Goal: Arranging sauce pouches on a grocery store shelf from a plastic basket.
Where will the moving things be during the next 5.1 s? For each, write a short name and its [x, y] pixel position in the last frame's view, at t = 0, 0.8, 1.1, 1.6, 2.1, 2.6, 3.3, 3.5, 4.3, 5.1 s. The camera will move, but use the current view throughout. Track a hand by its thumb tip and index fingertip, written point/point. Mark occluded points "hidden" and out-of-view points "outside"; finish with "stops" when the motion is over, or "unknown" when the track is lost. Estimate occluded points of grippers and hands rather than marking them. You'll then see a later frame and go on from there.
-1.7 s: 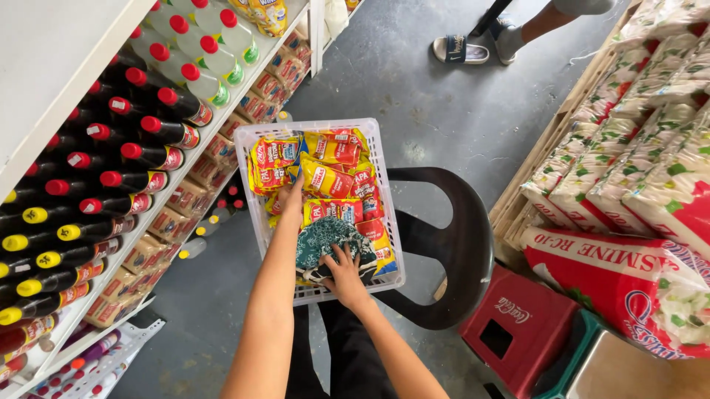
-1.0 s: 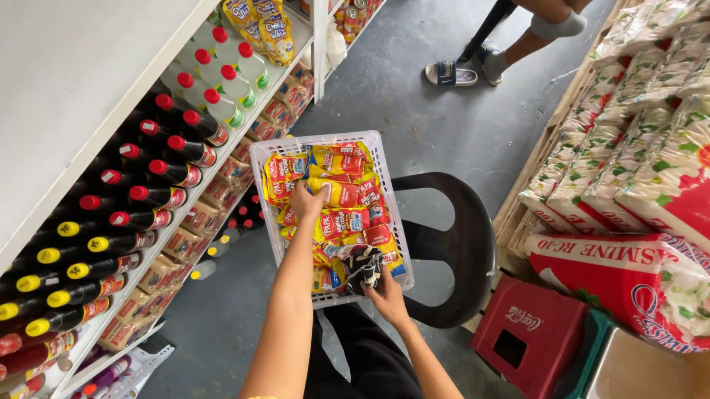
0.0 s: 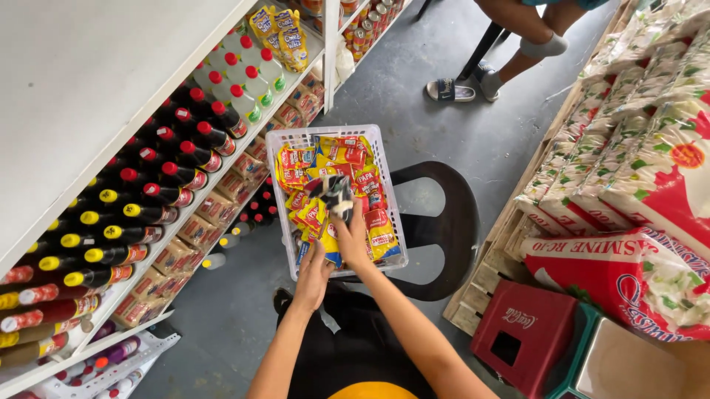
teal and black patterned cloth: [333, 194] [317, 272] [400, 240] [290, 253] [329, 264] [385, 224] [322, 259] [329, 277] [360, 240] [360, 240]
yellow Mang Tomas sauce pouch: [331, 238] [272, 242] [280, 265] [279, 262] [277, 259] [283, 281] [281, 250] [268, 258] [227, 251] [56, 262]
left hand: [317, 243]/[331, 231] [254, 242]/[277, 216] [244, 251]/[260, 216] [266, 271]/[288, 244] [258, 263]/[283, 225] [245, 263]/[285, 228] [257, 253]/[280, 212] [224, 249]/[244, 205] [191, 259]/[162, 231] [57, 288]/[33, 272]
right hand: [332, 217]/[350, 190] [327, 312]/[315, 288] [377, 275]/[365, 237] [289, 302]/[264, 276] [321, 303]/[305, 285] [375, 261]/[371, 235] [317, 285]/[300, 259] [337, 306]/[308, 290] [264, 277]/[253, 244] [41, 245]/[47, 243]

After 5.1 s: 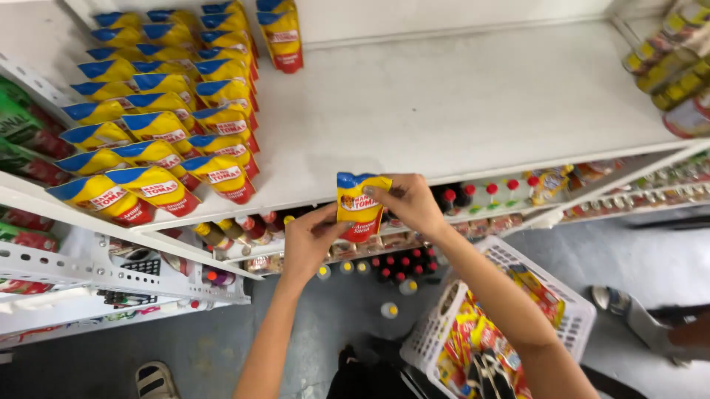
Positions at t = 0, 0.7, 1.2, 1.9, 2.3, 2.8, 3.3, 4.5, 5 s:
yellow Mang Tomas sauce pouch: [361, 206] [288, 57] [284, 49] [281, 51] [280, 52] [280, 52] [280, 51] [311, 20] hidden
left hand: [343, 221]/[341, 199] [299, 95]/[262, 65] [297, 78]/[262, 52] [293, 87]/[262, 58] [297, 91]/[262, 61] [302, 91]/[263, 63] [302, 92]/[262, 64] [460, 192]/[469, 175] [527, 307]/[534, 296]
right hand: [370, 191]/[366, 189] [294, 38]/[296, 36] [286, 33]/[288, 30] [295, 68]/[295, 59] [296, 70]/[296, 61] [295, 80]/[298, 68] [296, 79]/[300, 66] [484, 228]/[495, 184] [547, 333]/[562, 304]

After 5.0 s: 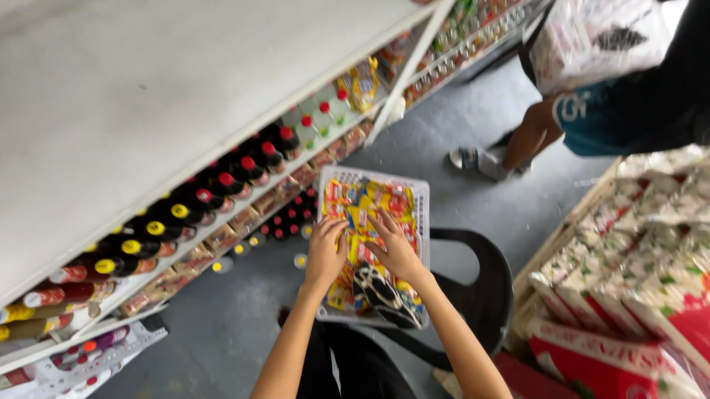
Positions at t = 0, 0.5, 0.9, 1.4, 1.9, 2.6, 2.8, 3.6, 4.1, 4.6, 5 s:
teal and black patterned cloth: [383, 295] [377, 276] [387, 280] [405, 294] [442, 287] [386, 261] [383, 256] [401, 280] [382, 282] [390, 275] [389, 267]
yellow Mang Tomas sauce pouch: [362, 218] [362, 218] [362, 218] [365, 218] [356, 246] [364, 288] [368, 281] [373, 274] [344, 265] [351, 265] [346, 257]
left hand: [343, 235]/[345, 222] [363, 267]/[362, 252] [363, 247]/[352, 238] [371, 211]/[349, 199] [369, 231]/[365, 231] [379, 272]/[387, 265] [381, 271]/[390, 267] [367, 273]/[359, 268] [354, 283]/[357, 264] [343, 275]/[355, 251] [325, 268]/[335, 240]
right hand: [366, 247]/[369, 216] [373, 294]/[376, 262] [388, 298]/[394, 265] [424, 300]/[419, 295] [442, 285]/[465, 267] [395, 276]/[395, 254] [398, 271]/[402, 252] [409, 296]/[409, 271] [401, 336]/[394, 303] [397, 305]/[389, 288] [413, 305]/[392, 276]

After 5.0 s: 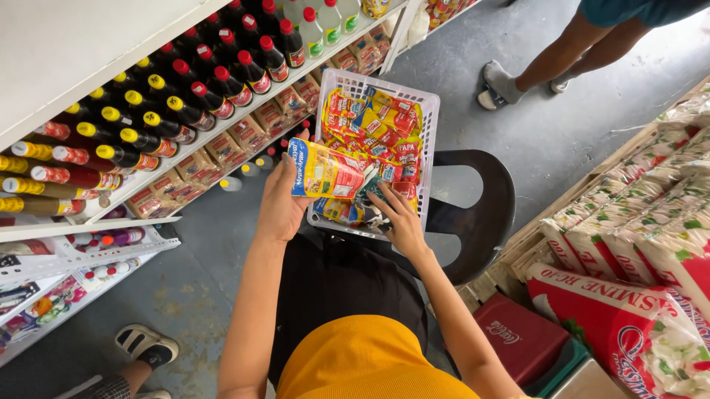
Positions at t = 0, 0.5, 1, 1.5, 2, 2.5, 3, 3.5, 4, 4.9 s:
teal and black patterned cloth: [375, 194] [355, 193] stops
yellow Mang Tomas sauce pouch: [327, 173] [323, 190] [321, 189] [185, 182] outside outside outside outside outside outside
left hand: [285, 155]/[304, 135] [289, 174]/[312, 158] [310, 198]/[306, 181] [202, 195]/[196, 184] [17, 124]/outside outside outside outside outside outside
right hand: [389, 227]/[369, 193] [347, 219]/[341, 184] [349, 207]/[335, 191] [241, 181]/[229, 171] [52, 76]/[51, 75] outside outside outside outside outside

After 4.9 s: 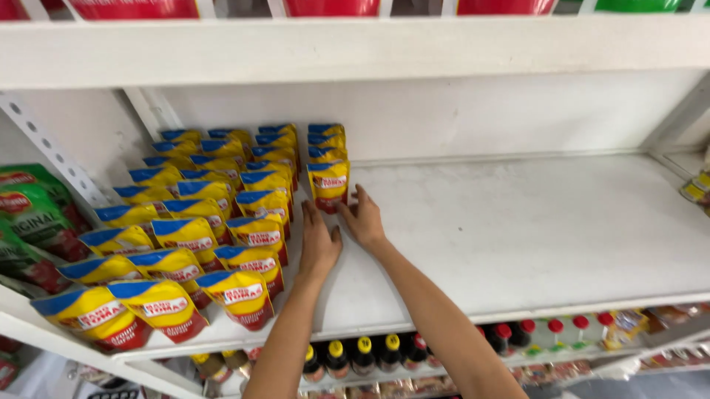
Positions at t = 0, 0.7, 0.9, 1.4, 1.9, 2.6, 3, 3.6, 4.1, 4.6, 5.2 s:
left hand: [337, 230]/[307, 203] [405, 295]/[417, 281] [464, 341]/[483, 329] outside outside outside outside outside outside outside outside
right hand: [339, 203]/[358, 183] [420, 296]/[421, 258] [478, 348]/[477, 304] outside outside outside outside outside outside outside outside

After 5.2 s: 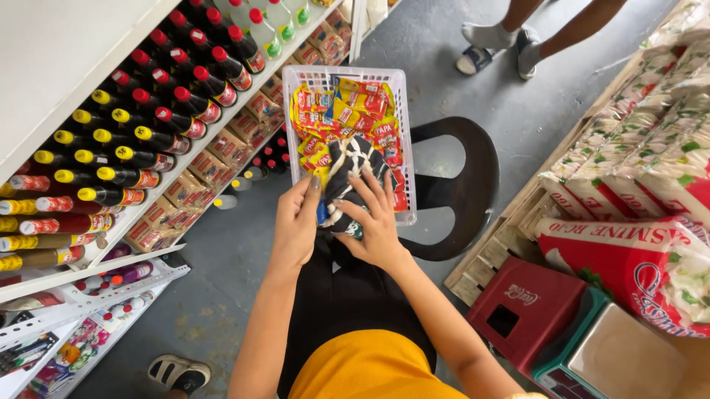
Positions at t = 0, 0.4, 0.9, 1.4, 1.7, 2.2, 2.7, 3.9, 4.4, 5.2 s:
teal and black patterned cloth: [353, 183] [366, 198] [376, 222] [379, 224] [353, 196] [323, 200] [351, 173] [177, 222] hidden hidden
yellow Mang Tomas sauce pouch: [324, 199] [326, 197] [354, 197] [330, 204] [320, 193] [277, 185] [265, 187] outside outside outside
left hand: [316, 182]/[331, 176] [296, 186]/[316, 175] [319, 195]/[326, 176] [297, 188]/[316, 179] [290, 191]/[318, 175] [230, 189]/[274, 167] [198, 195]/[244, 163] outside outside outside
right hand: [337, 230]/[339, 202] [363, 223]/[364, 208] [392, 215]/[388, 183] [387, 255]/[380, 237] [353, 239]/[356, 214] [350, 242]/[315, 241] [343, 211]/[335, 177] outside outside outside

